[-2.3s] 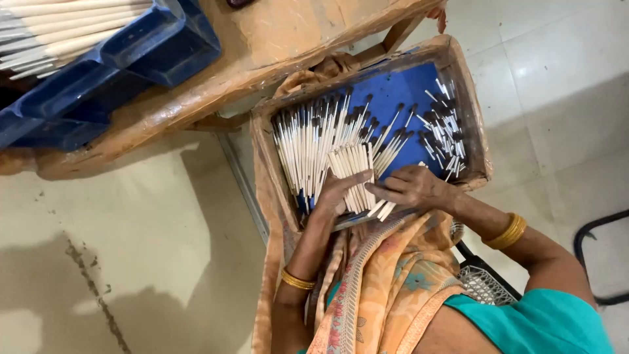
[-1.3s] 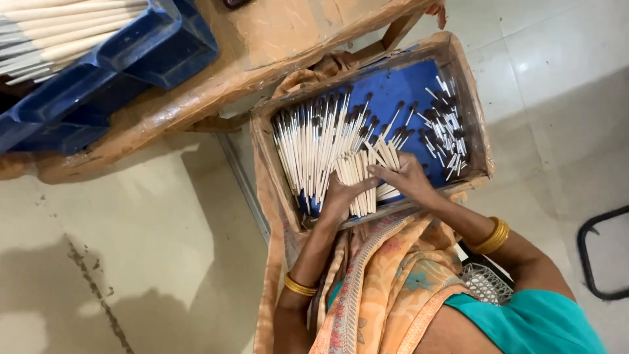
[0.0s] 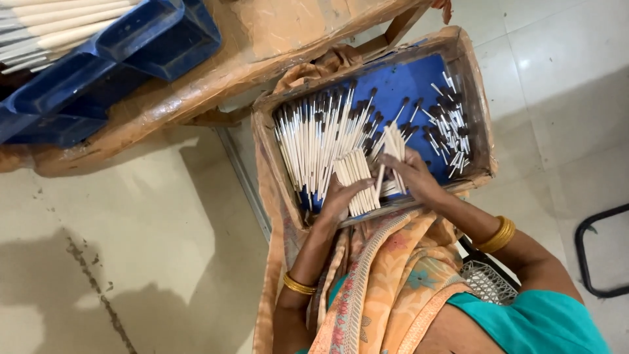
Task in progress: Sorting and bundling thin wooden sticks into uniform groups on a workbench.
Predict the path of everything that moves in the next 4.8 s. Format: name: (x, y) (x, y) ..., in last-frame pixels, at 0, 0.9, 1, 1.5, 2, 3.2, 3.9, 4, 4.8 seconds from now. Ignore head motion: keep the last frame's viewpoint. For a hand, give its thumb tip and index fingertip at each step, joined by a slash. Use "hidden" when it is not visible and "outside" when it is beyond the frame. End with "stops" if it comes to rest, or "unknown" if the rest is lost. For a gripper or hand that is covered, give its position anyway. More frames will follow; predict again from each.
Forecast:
bundle of wooden sticks: (393, 154) (391, 195) (393, 170) (404, 153) (385, 198) (390, 163) (392, 169) (393, 162) (406, 154)
left hand: (371, 182)/(368, 164) (365, 179)/(360, 163) (372, 179)/(359, 163) (368, 181)/(363, 167) (365, 175)/(360, 164) (372, 183)/(354, 164) (366, 177)/(363, 164) stops
right hand: (379, 162)/(375, 167) (386, 192)/(369, 183) (375, 179)/(382, 163) (392, 150)/(386, 151) (380, 196)/(367, 180) (375, 167)/(381, 152) (382, 187)/(378, 170) (377, 176)/(376, 167) (388, 159)/(388, 157)

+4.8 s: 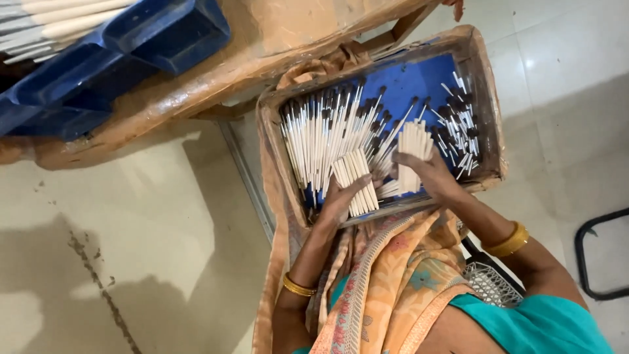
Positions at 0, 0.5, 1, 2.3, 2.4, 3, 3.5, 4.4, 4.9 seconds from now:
bundle of wooden sticks: (413, 154) (394, 193) (410, 157) (400, 163) (398, 165) (390, 197) (397, 164) (389, 168) (407, 161)
left hand: (367, 176)/(366, 167) (371, 174)/(368, 163) (374, 181)/(374, 162) (380, 184)/(378, 153) (382, 187)/(377, 167) (366, 192)/(373, 170) (379, 184)/(375, 162) (374, 187)/(375, 171) (363, 192)/(372, 160)
right hand: (395, 159)/(395, 156) (383, 199)/(378, 181) (395, 163)/(397, 154) (385, 171)/(386, 162) (381, 174)/(383, 165) (391, 201)/(375, 189) (383, 172)/(386, 166) (378, 180)/(381, 169) (395, 174)/(401, 147)

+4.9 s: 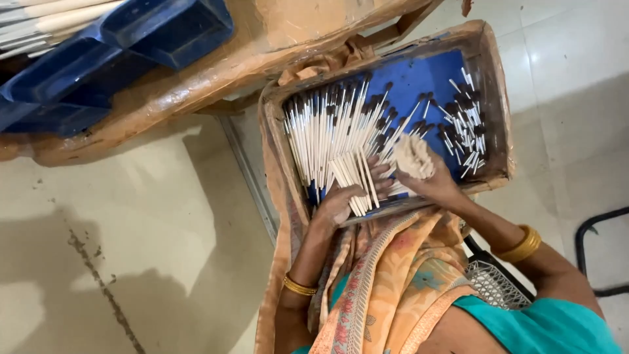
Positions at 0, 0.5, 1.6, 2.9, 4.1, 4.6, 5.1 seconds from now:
bundle of wooden sticks: (412, 159) (391, 194) (395, 155) (392, 198) (388, 192) outside outside
left hand: (366, 190)/(376, 158) (364, 188)/(369, 164) (381, 183)/(376, 151) (368, 199)/(378, 163) (371, 137)/(395, 134) (514, 286)/(578, 280) outside
right hand: (399, 173)/(405, 146) (390, 194)/(373, 189) (379, 171)/(396, 131) (392, 195)/(374, 190) (388, 183)/(370, 181) outside outside

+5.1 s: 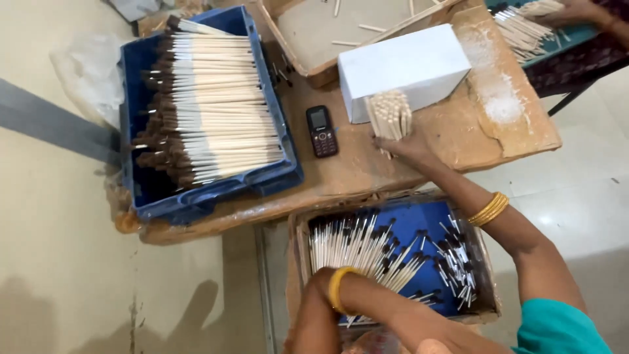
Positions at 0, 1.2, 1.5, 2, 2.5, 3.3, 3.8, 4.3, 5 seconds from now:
bundle of wooden sticks: (390, 118) (382, 150) (378, 146) (401, 217) (438, 143) (476, 121) (410, 106) (420, 106) (434, 118)
white cardboard box: (402, 73) (402, 73) (402, 73) (402, 73) (410, 84) (344, 48) (341, 35) (350, 34) (366, 37)
left hand: outside/(547, 347) (408, 160)/(382, 112) (397, 153)/(376, 112) (411, 208)/(426, 178) (378, 117)/(348, 61) (298, 108)/(305, 96) (317, 111)/(328, 89) (325, 109)/(340, 87) (333, 111)/(343, 89)
right hand: (379, 138)/(382, 120) (377, 178)/(361, 144) (368, 179)/(357, 145) (385, 275)/(384, 265) (417, 134)/(426, 131) (473, 97)/(483, 97) (388, 101)/(400, 95) (398, 101)/(410, 97) (398, 134)/(408, 128)

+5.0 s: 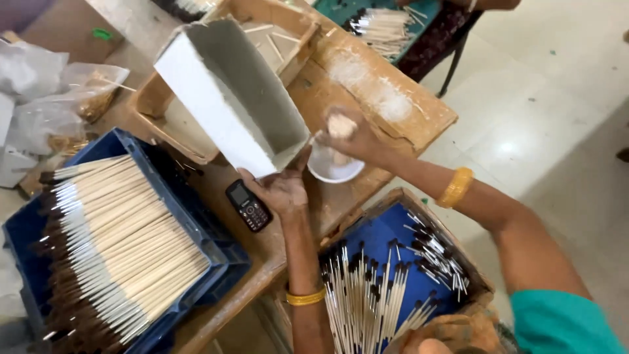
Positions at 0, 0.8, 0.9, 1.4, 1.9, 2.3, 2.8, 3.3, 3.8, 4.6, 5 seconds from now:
bundle of wooden sticks: (340, 136) (356, 136) (357, 126) (346, 128) (340, 150) (334, 149) (337, 138) (384, 127) (409, 95) (411, 95) (415, 73)
white cardboard box: (232, 98) (227, 101) (220, 90) (248, 105) (251, 106) (267, 102) (267, 100) (254, 96) (310, 138) (291, 124) (291, 124)
left hand: (241, 173)/(247, 142) (247, 176)/(245, 141) (238, 176)/(241, 141) (231, 174)/(245, 141) (233, 174)/(250, 143) (237, 171)/(253, 145) (242, 169)/(257, 142) (242, 172)/(258, 141) (301, 209)/(261, 186) (343, 170)/(320, 149) (412, 180)/(412, 146)
right hand: (315, 164)/(322, 155) (342, 135)/(341, 124) (356, 108)/(357, 101) (338, 107)/(348, 102) (318, 155)/(324, 144) (316, 160)/(324, 147) (318, 138)/(325, 127) (403, 91)/(404, 100) (395, 79)/(407, 75) (391, 82)/(403, 79) (402, 63)/(414, 58)

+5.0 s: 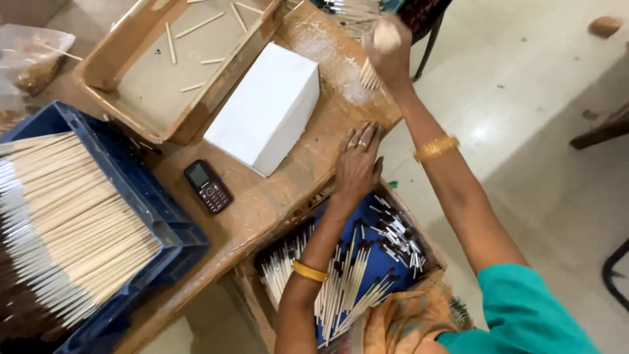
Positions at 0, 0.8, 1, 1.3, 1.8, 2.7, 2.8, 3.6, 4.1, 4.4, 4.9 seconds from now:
bundle of wooden sticks: (380, 51) (409, 113) (403, 169) (345, 272) (321, 308) (329, 309) (328, 304) (335, 297) (335, 300) (337, 303) (340, 297)
left hand: (381, 161)/(380, 127) (382, 179)/(381, 167) (378, 222)/(390, 221) (340, 273)/(369, 261) (331, 303)/(324, 290) (343, 313)/(333, 299) (343, 311)/(330, 296) (353, 302)/(344, 283) (354, 307)/(345, 287) stops
right hand: (368, 41)/(379, 36) (396, 106)/(401, 97) (404, 159)/(397, 151) (365, 278)/(353, 266) (368, 293)/(353, 283) (357, 237)/(355, 225) (358, 235)/(356, 226) (354, 249)/(351, 250) (362, 248)/(359, 252) (362, 259)/(360, 259) (359, 266)/(358, 268)

